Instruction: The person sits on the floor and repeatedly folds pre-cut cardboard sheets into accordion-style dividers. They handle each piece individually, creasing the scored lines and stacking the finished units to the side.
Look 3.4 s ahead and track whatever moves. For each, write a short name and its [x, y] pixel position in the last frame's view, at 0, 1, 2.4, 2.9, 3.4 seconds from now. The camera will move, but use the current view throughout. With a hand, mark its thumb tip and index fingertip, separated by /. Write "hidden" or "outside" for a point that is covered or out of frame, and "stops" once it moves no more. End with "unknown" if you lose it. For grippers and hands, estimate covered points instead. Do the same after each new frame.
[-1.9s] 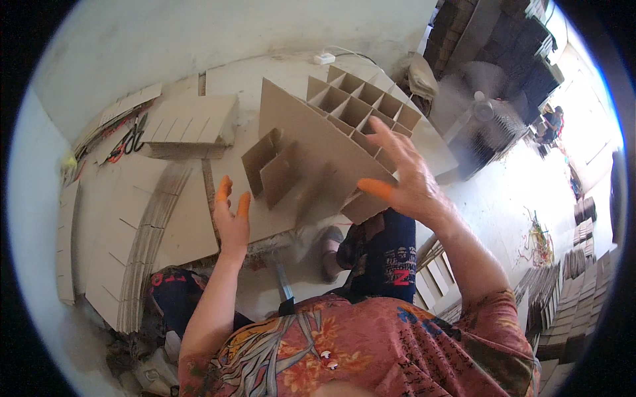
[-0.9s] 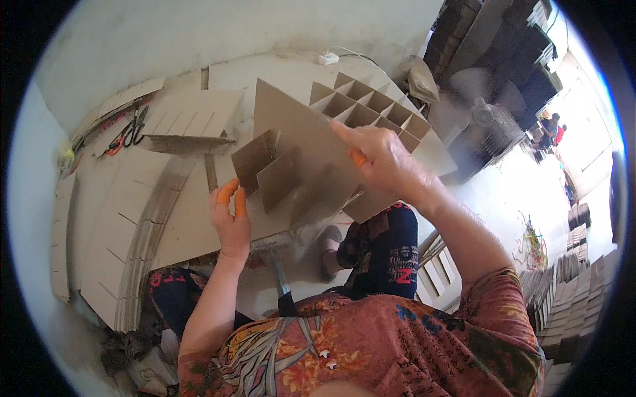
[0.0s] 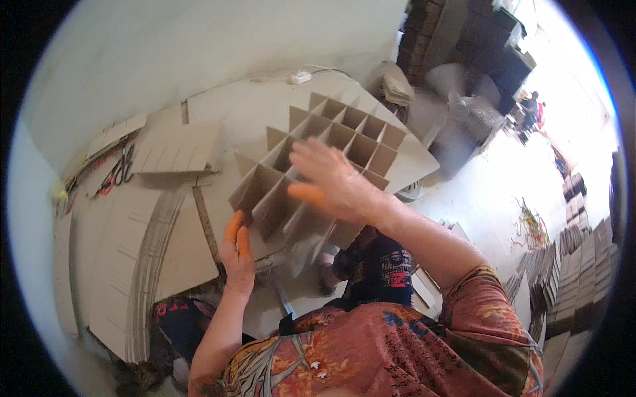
cardboard grid divider: [320, 164] [457, 179] [435, 267] [447, 252] [447, 252]
left hand: [245, 227]/[241, 213] [276, 266]/[277, 256] [266, 294]/[268, 287] [214, 206]/[208, 190] [194, 165]/[192, 159]
right hand: [302, 189]/[306, 154] [469, 207]/[475, 186] [404, 277]/[406, 274] [395, 224]/[395, 214] [326, 245]/[323, 239]

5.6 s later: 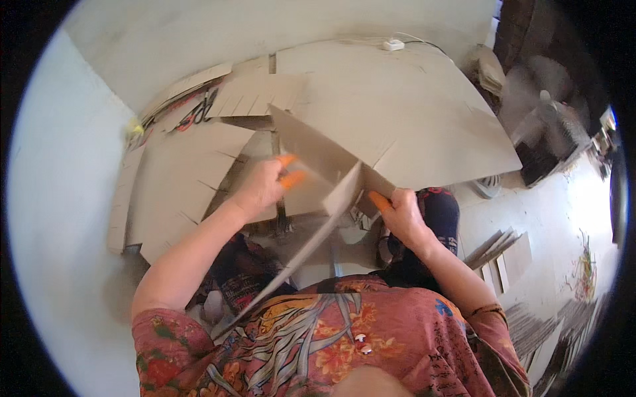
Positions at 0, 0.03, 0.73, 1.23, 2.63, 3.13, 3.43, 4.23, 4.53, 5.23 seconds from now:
cardboard grid divider: [333, 164] [328, 165] [312, 164] [328, 178] [314, 211] [298, 221] [305, 217] [313, 209] [337, 160] [357, 152]
long slotted cardboard strip: [303, 253] [298, 255] [285, 277] [300, 267] [302, 274] [294, 279] [300, 270] [313, 258] [339, 218] hidden
long slotted cardboard strip: [184, 189] [184, 189] [185, 189] [279, 249] [292, 253] [275, 262] [281, 253] [299, 242] [331, 200] hidden
long slotted cardboard strip: hidden hidden hidden [185, 186] [276, 234] [263, 236] [269, 232] [282, 225] [316, 183] hidden
long slotted cardboard strip: hidden hidden hidden hidden [183, 187] [186, 190] [233, 220] [257, 222] [302, 181] hidden
short slotted cardboard sheet: [256, 96] [256, 96] [256, 96] [256, 96] [256, 96] [256, 96] [256, 96] [256, 96] [249, 95] [300, 70]
left hand: [306, 176]/[299, 165] [288, 173]/[279, 160] [211, 153]/[201, 168] [320, 183]/[318, 185] [222, 174]/[207, 168] [221, 155]/[211, 166] [250, 143]/[249, 157] [288, 138]/[273, 149] [271, 124]/[265, 117] [304, 95]/[310, 78]
right hand: [371, 194]/[379, 184] [370, 192]/[380, 178] [364, 178]/[362, 171] [361, 183]/[358, 171] [365, 175]/[369, 173] [355, 187]/[356, 181] [365, 178]/[365, 170] [373, 173]/[370, 167] [403, 122]/[404, 123] [399, 90]/[398, 87]

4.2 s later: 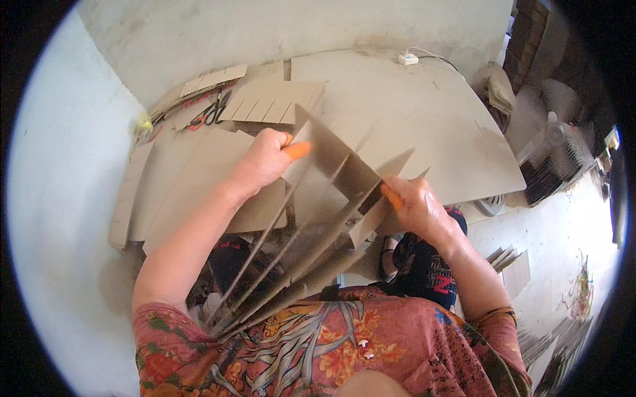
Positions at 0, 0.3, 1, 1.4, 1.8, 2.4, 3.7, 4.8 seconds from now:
cardboard grid divider: [323, 218] [350, 172] [370, 166] [370, 166] [362, 175] [374, 169] [380, 178] [369, 177]
long slotted cardboard strip: [323, 268] [350, 231] hidden hidden hidden hidden hidden hidden
long slotted cardboard strip: [313, 253] [345, 216] hidden hidden hidden hidden hidden hidden
long slotted cardboard strip: [293, 233] [330, 194] hidden hidden hidden hidden hidden hidden
long slotted cardboard strip: [268, 228] [315, 191] hidden hidden hidden hidden hidden hidden
short slotted cardboard sheet: [268, 102] [268, 100] [321, 81] [429, 68] [421, 97] [408, 126] [414, 139] [404, 147]
left hand: [306, 147]/[289, 156] [288, 131]/[282, 123] [323, 105]/[330, 89] [355, 156]/[351, 141] [313, 171]/[312, 168] [369, 177]/[371, 158] [385, 179]/[390, 169] [296, 117]/[295, 112]
right hand: [386, 188]/[384, 182] [418, 140]/[419, 141] [417, 109]/[416, 105] [483, 113]/[479, 103] [467, 136]/[464, 128] [444, 159]/[443, 154] [449, 179]/[443, 144] [444, 180]/[433, 155]

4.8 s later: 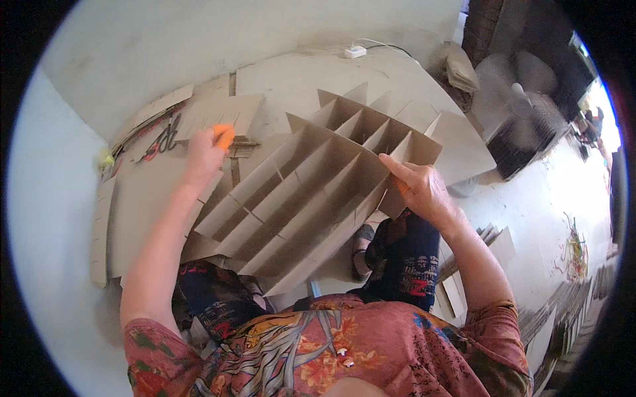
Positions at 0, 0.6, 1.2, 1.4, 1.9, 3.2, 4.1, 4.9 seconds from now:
cardboard grid divider: [318, 189] [315, 163] [315, 163] [315, 163] [315, 163] [315, 163] [332, 167] [337, 153]
short slotted cardboard sheet: [348, 154] [337, 132] [337, 132] [337, 132] [337, 132] [337, 132] [337, 132] [345, 114]
short slotted cardboard sheet: [221, 117] [218, 120] [211, 126] [213, 132] [267, 103] [328, 128] [333, 152] [338, 150]
short slotted cardboard sheet: hidden hidden hidden hidden [187, 148] [187, 148] [187, 148] [206, 136]
left hand: [235, 138]/[235, 132] [239, 141]/[236, 125] [232, 137]/[226, 129] [235, 148]/[232, 144] [280, 197]/[293, 165] [222, 160]/[224, 149] [254, 165]/[252, 163] [228, 157]/[224, 142]
right hand: [399, 181]/[383, 156] [404, 159]/[415, 132] [398, 172]/[400, 151] [368, 190]/[366, 174] [360, 130]/[344, 119] [407, 164]/[407, 169] [393, 186]/[392, 181] [390, 170]/[399, 156]

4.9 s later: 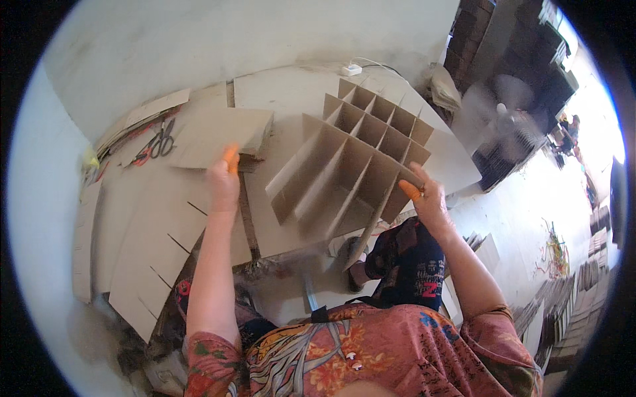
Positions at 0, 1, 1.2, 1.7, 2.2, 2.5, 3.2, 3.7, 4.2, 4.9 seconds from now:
cardboard grid divider: [353, 164] [344, 196] [344, 196] [344, 196] [370, 177] [378, 167] [390, 157] [394, 155] [411, 166] [577, 219]
short slotted cardboard sheet: [224, 137] [369, 141] [362, 152] [364, 176] [372, 169] [373, 163] [377, 160] [375, 171] hidden hidden
left hand: [237, 163]/[235, 147] [233, 146]/[237, 132] [235, 145]/[238, 131] [241, 149]/[245, 135] [360, 266]/[350, 257] [356, 232]/[346, 235] [358, 225]/[354, 214] [282, 171]/[279, 162] [378, 264]/[381, 231] [295, 216]/[282, 194]
right hand: [403, 180]/[409, 168] [433, 192]/[432, 182] [428, 195]/[426, 184] [417, 206]/[415, 202] [411, 188]/[418, 200] [409, 192]/[413, 199] [409, 199]/[408, 193] [447, 158]/[463, 144] [393, 197]/[393, 179] [525, 259]/[543, 240]

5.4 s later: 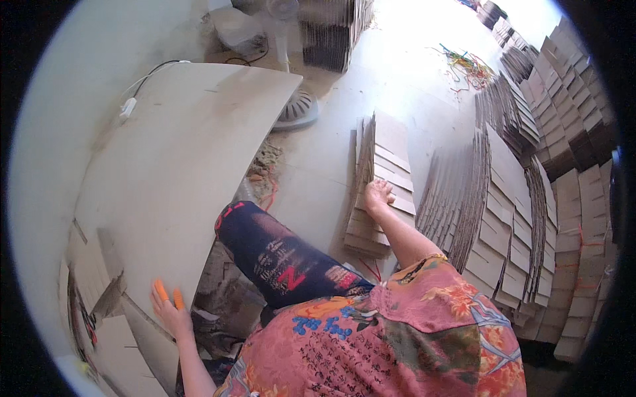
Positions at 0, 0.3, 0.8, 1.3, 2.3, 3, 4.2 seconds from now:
cardboard grid divider: [386, 179] [348, 189] stops
short slotted cardboard sheet: [94, 273] [94, 273] [94, 273] [93, 270] [150, 253] [113, 298] [129, 313]
long slotted cardboard strip: [136, 374] [136, 374] [136, 374] [136, 374] [144, 383] [193, 386] outside
long slotted cardboard strip: hidden hidden hidden hidden hidden outside [139, 396]
left hand: [176, 289]/[156, 281] [184, 293]/[163, 285] [120, 285]/[102, 274] [106, 272]/[102, 266] [164, 345]/[137, 340] [155, 336]/[157, 333] [120, 345]/[126, 354]
right hand: [373, 192]/[380, 185] [364, 193]/[369, 188] [231, 218]/[218, 208] [178, 262]/[179, 263] [181, 247]/[179, 249] [155, 298]/[162, 297] [162, 307]/[152, 306]

